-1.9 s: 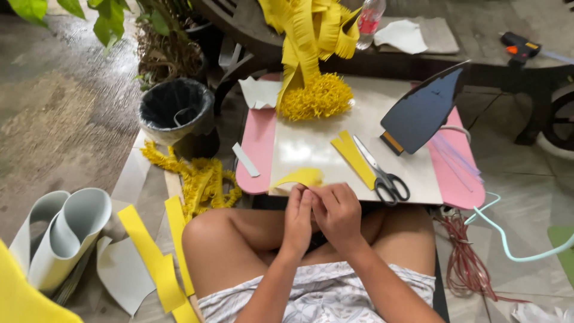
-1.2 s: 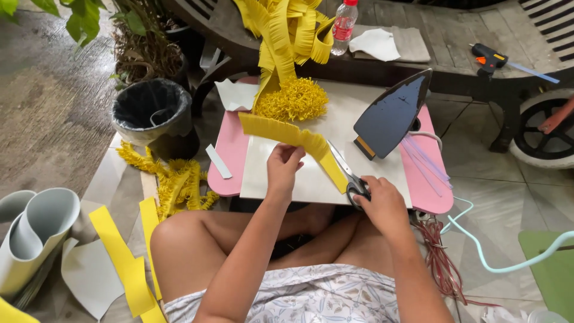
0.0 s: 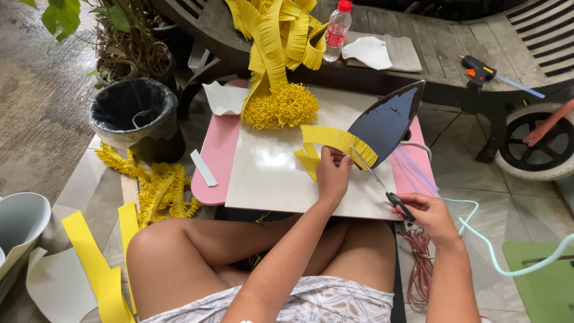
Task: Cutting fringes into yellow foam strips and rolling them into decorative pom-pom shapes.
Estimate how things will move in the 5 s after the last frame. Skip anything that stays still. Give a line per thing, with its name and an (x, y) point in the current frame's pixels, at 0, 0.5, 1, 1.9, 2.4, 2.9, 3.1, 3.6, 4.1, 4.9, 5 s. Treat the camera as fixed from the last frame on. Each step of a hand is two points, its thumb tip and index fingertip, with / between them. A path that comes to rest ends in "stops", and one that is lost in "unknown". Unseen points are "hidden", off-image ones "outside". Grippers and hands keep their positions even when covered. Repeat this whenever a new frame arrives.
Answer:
black-handled scissors: (387, 188) (392, 186) (393, 181) (394, 178) (385, 177) (390, 176) (383, 182) (385, 179) stops
left hand: (347, 156)/(341, 154) (324, 140)/(317, 139) (326, 143)/(320, 141) (324, 140)/(319, 139) stops
right hand: (398, 206)/(398, 196) (407, 202)/(407, 198) (412, 197)/(411, 196) (418, 201)/(418, 202) (408, 200)/(407, 200) (411, 200)/(413, 200) (406, 206)/(407, 206) (408, 203)/(408, 202) (411, 199)/(410, 199) stops

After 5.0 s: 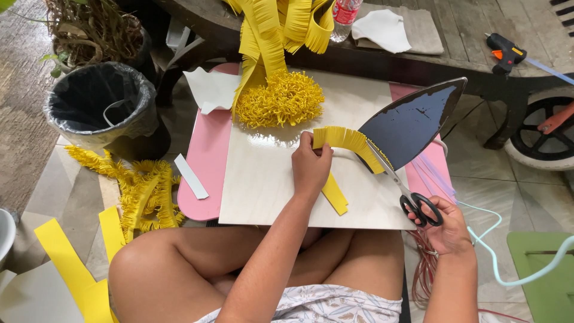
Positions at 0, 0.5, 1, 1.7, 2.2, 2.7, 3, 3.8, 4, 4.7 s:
black-handled scissors: (402, 187) (403, 186) (402, 186) (393, 179) (393, 178) (395, 178) (395, 177) (396, 177) (398, 178) (391, 184)
right hand: (427, 207)/(426, 207) (427, 207)/(425, 205) (426, 207)/(427, 207) (415, 199)/(414, 200) (412, 197)/(414, 199) (417, 196)/(418, 199) (418, 195)/(420, 198) (420, 195)/(422, 199) (420, 197)/(422, 201) (413, 202)/(416, 204)

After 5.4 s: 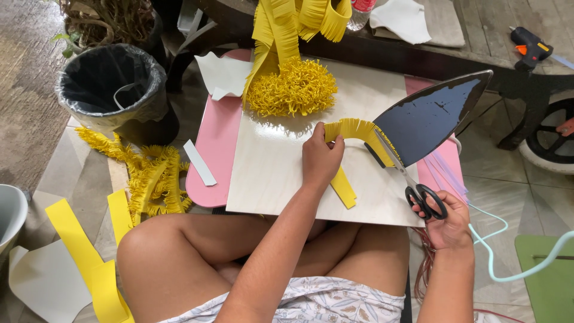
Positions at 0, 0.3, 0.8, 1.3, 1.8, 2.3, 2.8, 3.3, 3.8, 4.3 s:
short fringed yellow foam strip: (366, 132) (366, 132) (368, 132) (368, 132) (366, 133) (273, 112) (277, 169) (287, 171) (276, 177) (277, 182)
black-handled scissors: (408, 179) (409, 179) (412, 180) (404, 184) (409, 183) (374, 193) (322, 188) (309, 209) (283, 249) (283, 249)
left hand: (339, 140)/(327, 128) (339, 140)/(328, 128) (339, 140)/(327, 128) (339, 139)/(328, 129) (341, 138)/(329, 129) (261, 120)/(257, 120) (237, 159)/(240, 155) (258, 168)/(259, 164) (282, 200)/(277, 217) (292, 203)/(282, 217)
right hand: (430, 199)/(432, 202) (430, 198)/(432, 202) (432, 200)/(434, 204) (424, 206)/(426, 207) (426, 205)/(430, 206) (379, 207)/(383, 205) (336, 188)/(340, 187) (318, 182)/(301, 187) (298, 186)/(297, 206) (272, 212)/(295, 231)

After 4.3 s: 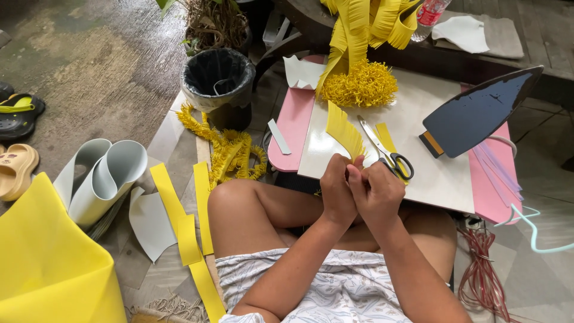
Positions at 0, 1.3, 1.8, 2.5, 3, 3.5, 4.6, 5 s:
short fringed yellow foam strip: (353, 144) (338, 150) (336, 144) (357, 149) (355, 153) (351, 150) (355, 148) (358, 148)
left hand: (363, 160)/(353, 172) (349, 162)/(346, 175) (351, 160)/(342, 176) (366, 173)/(359, 185) (369, 174)/(358, 184) (351, 165)/(353, 180) (361, 171)/(356, 182) (371, 174)/(362, 183)
right hand: (348, 164)/(363, 184) (349, 163)/(361, 182) (397, 165)/(381, 181) (373, 156)/(372, 180) (383, 161)/(376, 185) (397, 171)/(376, 163) (389, 169)/(375, 165) (377, 167)/(371, 182)

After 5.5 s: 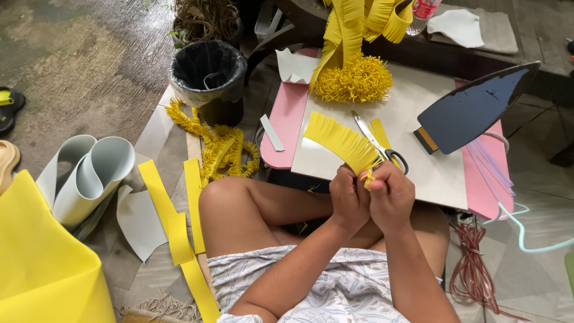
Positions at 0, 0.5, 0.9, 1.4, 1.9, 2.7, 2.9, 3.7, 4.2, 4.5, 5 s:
short fringed yellow foam strip: (352, 146) (347, 142) (347, 144) (372, 146) (361, 166) (364, 172) (382, 157) (363, 206) (386, 162) (377, 157) (370, 159)
left hand: (365, 174)/(359, 180) (353, 168)/(352, 178) (368, 168)/(355, 180) (368, 163)/(373, 179) (395, 189)/(386, 182) (402, 200)/(395, 193) (389, 181)/(387, 172) (393, 196)/(388, 192) (386, 178)/(389, 176) (384, 177)/(379, 169) (396, 186)/(381, 173)
right hand: (388, 157)/(379, 182) (444, 162)/(393, 157) (388, 172)/(374, 173) (402, 154)/(398, 180) (410, 151)/(401, 182) (424, 152)/(411, 182) (414, 156)/(407, 188) (409, 164)/(394, 190) (416, 153)/(412, 184) (466, 159)/(418, 160) (408, 156)/(403, 186)

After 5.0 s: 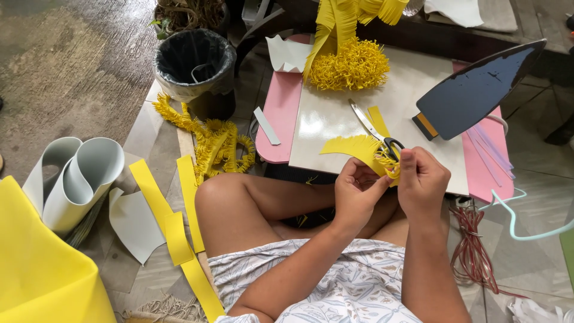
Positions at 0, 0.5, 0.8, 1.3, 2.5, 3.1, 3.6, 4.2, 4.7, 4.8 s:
short fringed yellow foam strip: (367, 150) (368, 149) (375, 150) (375, 141) (367, 145) (395, 135) (391, 136) (422, 133) (437, 121) (434, 120)
black-handled scissors: (377, 135) (377, 135) (377, 135) (377, 135) (388, 138) (386, 128) (429, 156) (483, 191) (492, 171) (496, 168)
left hand: (395, 177)/(379, 164) (395, 180)/(386, 172) (380, 172)/(380, 169) (384, 166)/(377, 167) (373, 154)/(375, 144) (388, 150)/(388, 142) (384, 150)/(383, 148) (413, 150)/(411, 144) (426, 132)/(425, 133) (425, 130)/(425, 130)
right hand: (407, 146)/(402, 177) (394, 174)/(397, 153) (379, 164)/(395, 165) (383, 165)/(392, 168) (397, 158)/(403, 150) (393, 154)/(401, 157) (389, 163)/(401, 148) (470, 222)/(477, 193) (465, 192)/(481, 171) (468, 187)/(483, 166)

